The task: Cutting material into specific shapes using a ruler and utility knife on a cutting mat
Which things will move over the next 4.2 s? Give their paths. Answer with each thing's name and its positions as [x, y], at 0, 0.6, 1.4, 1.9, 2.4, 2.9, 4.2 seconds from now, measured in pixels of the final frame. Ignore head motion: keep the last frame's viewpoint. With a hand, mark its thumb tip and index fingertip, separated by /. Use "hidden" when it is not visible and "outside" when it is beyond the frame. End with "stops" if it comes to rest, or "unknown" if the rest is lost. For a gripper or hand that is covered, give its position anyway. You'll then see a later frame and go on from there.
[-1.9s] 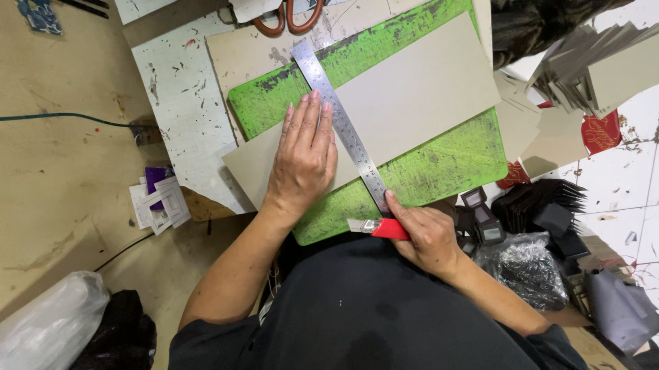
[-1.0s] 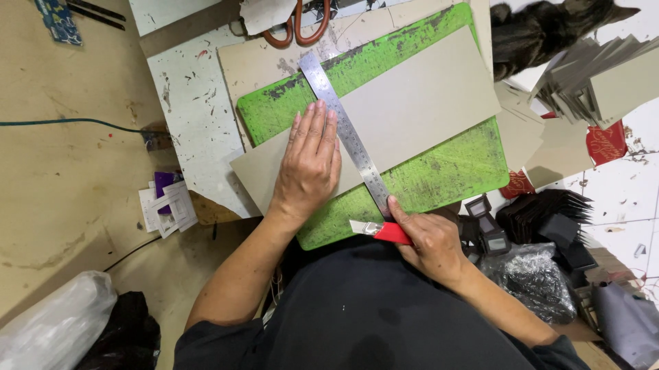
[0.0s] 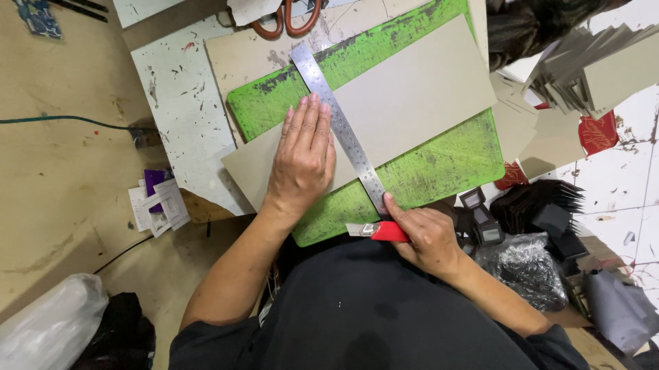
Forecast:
steel ruler: [344, 134] [343, 132] [351, 146] stops
red utility knife: [382, 230] [382, 230] [358, 124] [348, 119] [400, 201] [351, 116] [349, 117]
stack of grey cardboard sheets: [383, 116] [384, 116] [390, 103] [391, 103] [389, 109] [393, 100] [395, 103]
left hand: [328, 138]/[328, 107] [334, 138]/[327, 109] [368, 176]/[328, 113] stops
right hand: [390, 230]/[386, 198] [389, 230]/[385, 198] [379, 167]/[366, 121] [350, 176]/[354, 117] [431, 253]/[408, 199] [365, 160]/[357, 110] [355, 172]/[357, 116]

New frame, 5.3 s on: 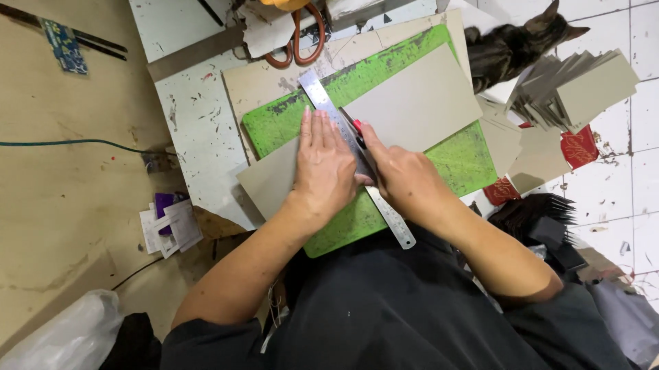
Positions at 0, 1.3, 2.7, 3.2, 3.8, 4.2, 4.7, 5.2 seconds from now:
red utility knife: [357, 127] [354, 128] [367, 149] [398, 169] [375, 166] [402, 189] [359, 142] [399, 179]
right hand: [363, 174]/[365, 122] [357, 182]/[360, 125] [390, 196]/[372, 152] [423, 223]/[406, 168] [400, 212]/[380, 166] [432, 243]/[411, 188] [376, 185]/[363, 143] [428, 233]/[406, 180]

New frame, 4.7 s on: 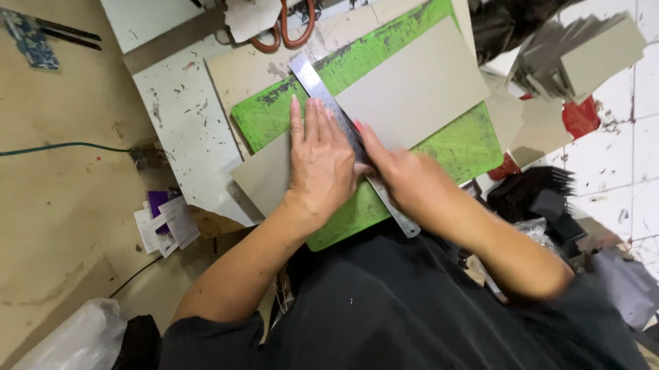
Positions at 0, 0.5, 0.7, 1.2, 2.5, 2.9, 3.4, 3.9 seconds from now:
steel ruler: [354, 146] [356, 149] [357, 151] [352, 146] [357, 156] [355, 149] [357, 158] [366, 136]
red utility knife: [358, 127] [400, 163] [351, 103] [401, 195] [369, 125] [361, 133] [394, 190] [399, 197]
stack of grey cardboard sheets: [391, 103] [393, 106] [401, 97] [393, 108] [403, 104] [397, 104] [419, 110] [419, 110]
short grey cardboard piece: hidden hidden hidden hidden hidden hidden [299, 176] [274, 200]
left hand: [370, 171]/[332, 116] [375, 173]/[331, 117] [375, 175]/[331, 117] [376, 170]/[330, 117] [373, 177]/[330, 121] [367, 174]/[329, 118] [342, 173]/[302, 127] [242, 164]/[239, 166]
right hand: [378, 173]/[362, 129] [434, 221]/[410, 166] [375, 151]/[355, 101] [430, 242]/[409, 195] [390, 181]/[376, 128] [387, 183]/[366, 136] [389, 228]/[397, 188] [396, 215]/[391, 191]

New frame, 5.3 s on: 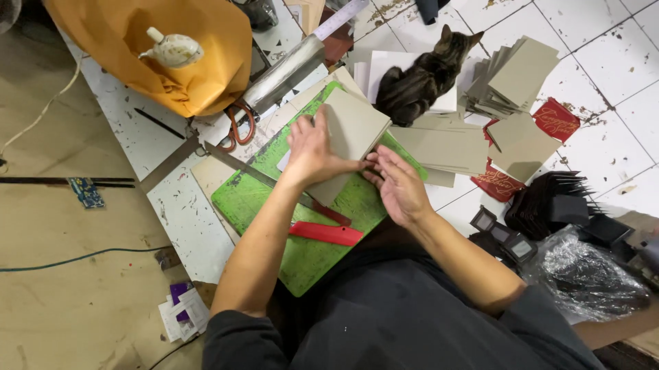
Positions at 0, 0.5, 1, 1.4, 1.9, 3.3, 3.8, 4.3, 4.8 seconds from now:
stack of grey cardboard sheets: [348, 132] [342, 142] [362, 152] [451, 145] [528, 182] [520, 75] stops
short grey cardboard piece: [340, 139] [333, 144] [333, 139] [311, 162] [326, 178] [311, 204] [307, 184] [258, 208] [244, 216]
stack of long grey cardboard strips: [441, 147] [441, 147] [441, 147] [441, 147] [441, 147] [426, 138] [478, 105] [448, 46] [255, 118]
left hand: [366, 171]/[319, 108] [361, 163]/[320, 106] [346, 144]/[312, 109] [318, 168]/[304, 125] [308, 177]/[304, 167] [291, 198]/[289, 198] [283, 189]/[281, 198] [228, 218]/[228, 203] [218, 231]/[203, 219]
right hand: [381, 159]/[377, 146] [362, 147]/[373, 132] [362, 156]/[380, 128] [478, 157]/[485, 142] [541, 192]/[549, 185] [453, 157]/[461, 163] [534, 119]/[543, 118] [536, 6]/outside [226, 137]/[238, 103]

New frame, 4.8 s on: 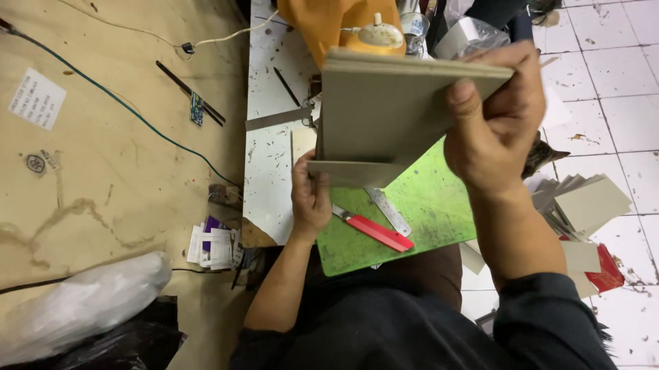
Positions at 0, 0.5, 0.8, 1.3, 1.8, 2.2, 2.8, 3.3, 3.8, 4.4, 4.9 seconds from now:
steel ruler: [385, 208] [385, 208] [385, 208] [373, 180] [358, 133] [468, 194] [407, 161] [402, 163] [411, 173] stops
red utility knife: [375, 231] [375, 231] [375, 231] [355, 218] [438, 210] [509, 227] [449, 222] [442, 226] [480, 170] [483, 171] [486, 170]
short grey cardboard piece: [350, 174] [359, 176] [357, 176] [293, 188] [314, 214] [330, 209] [337, 203] stops
stack of long grey cardboard strips: [396, 108] [366, 121] [357, 128] [353, 100] [389, 157] [390, 176] [394, 172] [383, 167] [382, 160] [365, 151] [364, 151]
left hand: [326, 174]/[318, 160] [345, 182]/[322, 169] [346, 181]/[333, 177] [274, 181]/[272, 168] [315, 192]/[314, 192] [341, 192]/[339, 191] [351, 188]/[346, 181] [348, 185]/[344, 177] [349, 181]/[344, 162] [305, 224]/[290, 206] [305, 227]/[293, 212]
right hand: [461, 84]/[471, 69] [384, 173]/[391, 141] [384, 175]/[384, 152] [353, 230]/[366, 191] [437, 226]/[450, 213] [497, 235]/[503, 227] [436, 225]/[447, 215] [443, 235]/[444, 223] [461, 179]/[478, 165] stops

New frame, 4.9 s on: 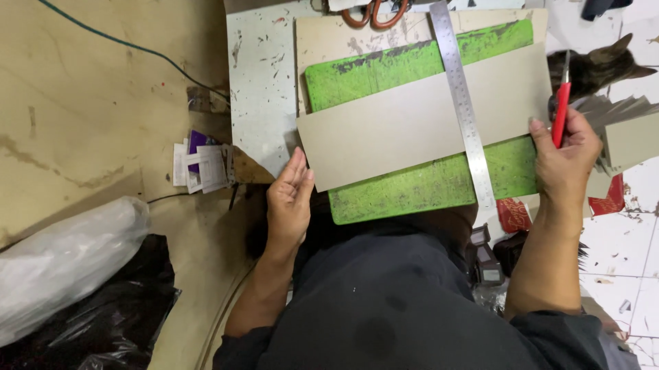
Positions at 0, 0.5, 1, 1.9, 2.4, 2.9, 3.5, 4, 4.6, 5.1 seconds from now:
steel ruler: [463, 111] [463, 111] [463, 111] [463, 111] [463, 111] [463, 111] [463, 111] [463, 111] [454, 92] [411, 127]
red utility knife: [561, 109] [563, 108] [562, 107] [563, 108] [558, 110] [558, 110] [560, 111] [560, 112] [470, 175] [421, 210]
short grey cardboard piece: [355, 144] [355, 142] [359, 143] [362, 142] [357, 143] [359, 140] [356, 136] [357, 134] [351, 133] [354, 126]
stack of long grey cardboard strips: [430, 116] [432, 114] [436, 114] [439, 112] [435, 113] [436, 113] [437, 109] [436, 109] [440, 108] [450, 100]
left hand: [312, 174]/[297, 150] [314, 177]/[300, 152] [331, 205]/[303, 113] [332, 205]/[307, 110] [333, 179]/[296, 136] [386, 142]/[377, 97] [411, 119]/[407, 92] [411, 117]/[407, 98] [409, 118]/[406, 101] [399, 113]/[407, 92]
right hand: [534, 119]/[552, 102] [534, 118]/[552, 104] [535, 117]/[548, 109] [534, 117]/[551, 107] [532, 122]/[549, 109] [534, 120]/[551, 109] [535, 116]/[553, 107] [536, 117]/[553, 110] [461, 188]/[478, 165] [421, 217]/[431, 187]

